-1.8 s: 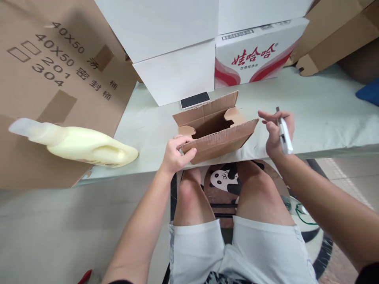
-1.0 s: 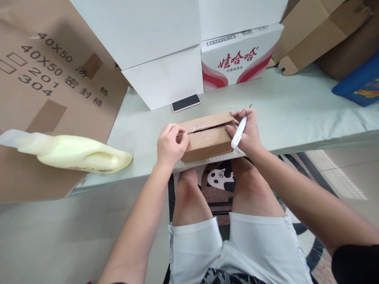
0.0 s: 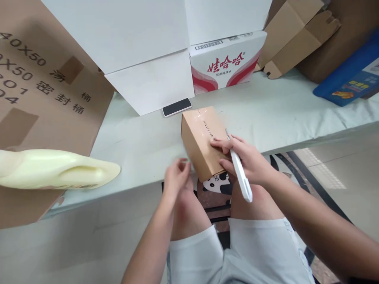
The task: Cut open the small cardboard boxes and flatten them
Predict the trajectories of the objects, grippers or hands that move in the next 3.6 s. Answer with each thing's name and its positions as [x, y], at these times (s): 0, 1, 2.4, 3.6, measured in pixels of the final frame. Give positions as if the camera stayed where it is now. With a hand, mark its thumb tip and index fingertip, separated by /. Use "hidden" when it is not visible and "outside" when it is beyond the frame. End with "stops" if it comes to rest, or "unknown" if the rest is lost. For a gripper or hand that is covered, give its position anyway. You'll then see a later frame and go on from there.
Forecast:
small brown cardboard box: [205, 142] [202, 149] stops
white utility knife: [240, 172] [226, 120] [201, 132] [205, 135]
left hand: [189, 157]/[188, 159] [178, 118]/[182, 126] stops
right hand: [218, 162]/[223, 157] [198, 113]/[199, 121] [187, 128]/[189, 125] [192, 134]/[194, 135]

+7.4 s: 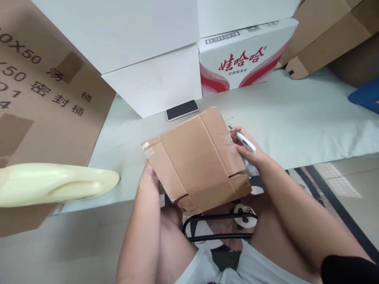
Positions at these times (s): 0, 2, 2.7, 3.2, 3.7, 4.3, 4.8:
small brown cardboard box: [195, 160] [309, 45] stops
white utility knife: [244, 140] [365, 69] hidden hidden [84, 111] [98, 86] [104, 75]
right hand: [228, 144]/[234, 134] [321, 69]/[329, 68] unknown

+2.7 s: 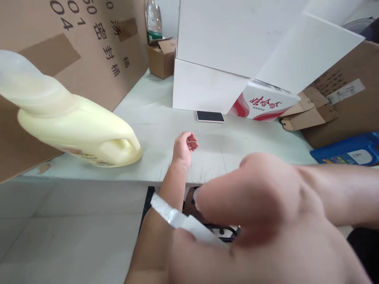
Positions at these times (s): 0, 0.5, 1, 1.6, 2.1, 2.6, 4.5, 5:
white utility knife: hidden hidden [168, 80] [158, 64] [153, 57] [154, 60] [281, 163] [291, 189]
small brown cardboard box with tape patch: [162, 58] [162, 58] [162, 58] [162, 58] [155, 62] [152, 62] [234, 120] [251, 137]
left hand: [189, 135]/[191, 137] [193, 136]/[194, 139] [195, 138]/[196, 142] [187, 146]/[189, 154] [176, 171]/[176, 168] [180, 155]/[180, 162] [201, 135]/[209, 143] [226, 149]/[228, 138]

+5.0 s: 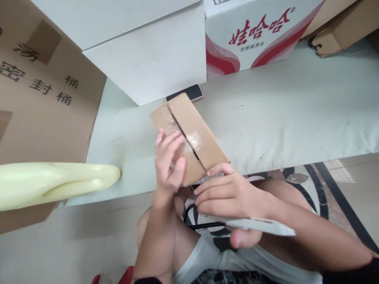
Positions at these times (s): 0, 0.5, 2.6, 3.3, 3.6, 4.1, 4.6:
white utility knife: [255, 226] [263, 184] [236, 145] [255, 138] [245, 142] [255, 136] [261, 134]
small brown cardboard box with tape patch: [189, 140] [199, 152] [180, 129] [192, 144] [194, 143] [205, 127] [207, 133]
left hand: [174, 158]/[177, 139] [205, 178]/[212, 159] [205, 160]/[194, 147] [177, 169]/[170, 153] [172, 165]/[167, 151] [177, 156]/[176, 146] [185, 164]/[173, 144]
right hand: [232, 248]/[202, 222] [226, 166]/[224, 160] [215, 146]/[225, 137] [235, 140]/[245, 129] [228, 151]/[236, 137] [233, 132]/[248, 128] [240, 129]/[251, 129]

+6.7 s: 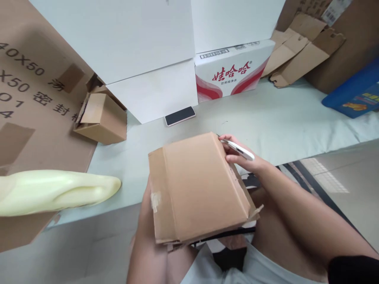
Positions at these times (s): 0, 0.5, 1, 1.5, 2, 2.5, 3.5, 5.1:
white utility knife: [239, 149] [230, 152] [250, 143] [246, 146] outside outside [100, 140] [211, 173]
small brown cardboard box with tape patch: [200, 189] [204, 190] [204, 165] [185, 139] [308, 99] [286, 66] stops
small brown cardboard box with torn seam: [102, 118] [102, 118] [102, 118] [102, 118] [102, 118] [102, 118] [102, 118] [175, 160]
right hand: [225, 159]/[221, 141] [219, 163]/[223, 148] [222, 143]/[227, 142] [228, 143]/[228, 142] [315, 138]/[353, 148] [354, 46]/[347, 40] [105, 145]/[91, 134] [209, 165]/[194, 161]

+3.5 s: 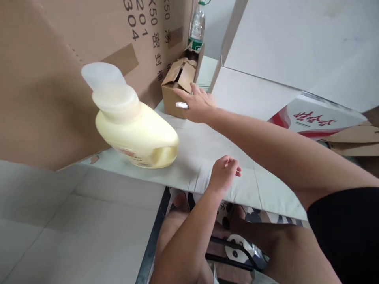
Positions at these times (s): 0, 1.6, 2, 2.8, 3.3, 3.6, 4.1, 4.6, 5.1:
white utility knife: [182, 105] [296, 199] [339, 229] [335, 188] outside [326, 180] outside outside outside
small brown cardboard box with torn seam: [179, 88] [224, 161] [235, 167] [227, 166] [267, 183] [259, 188] [268, 191] [281, 192] [282, 193]
left hand: [237, 163]/[237, 168] [238, 133]/[234, 144] [261, 146]/[249, 131] unknown
right hand: [184, 112]/[177, 95] [292, 189]/[276, 177] [309, 210]/[313, 220] [325, 179]/[304, 168] [362, 171]/[370, 161] [306, 170]/[312, 159] outside/[356, 167] [326, 188]/[322, 189] [319, 188]/[321, 190]

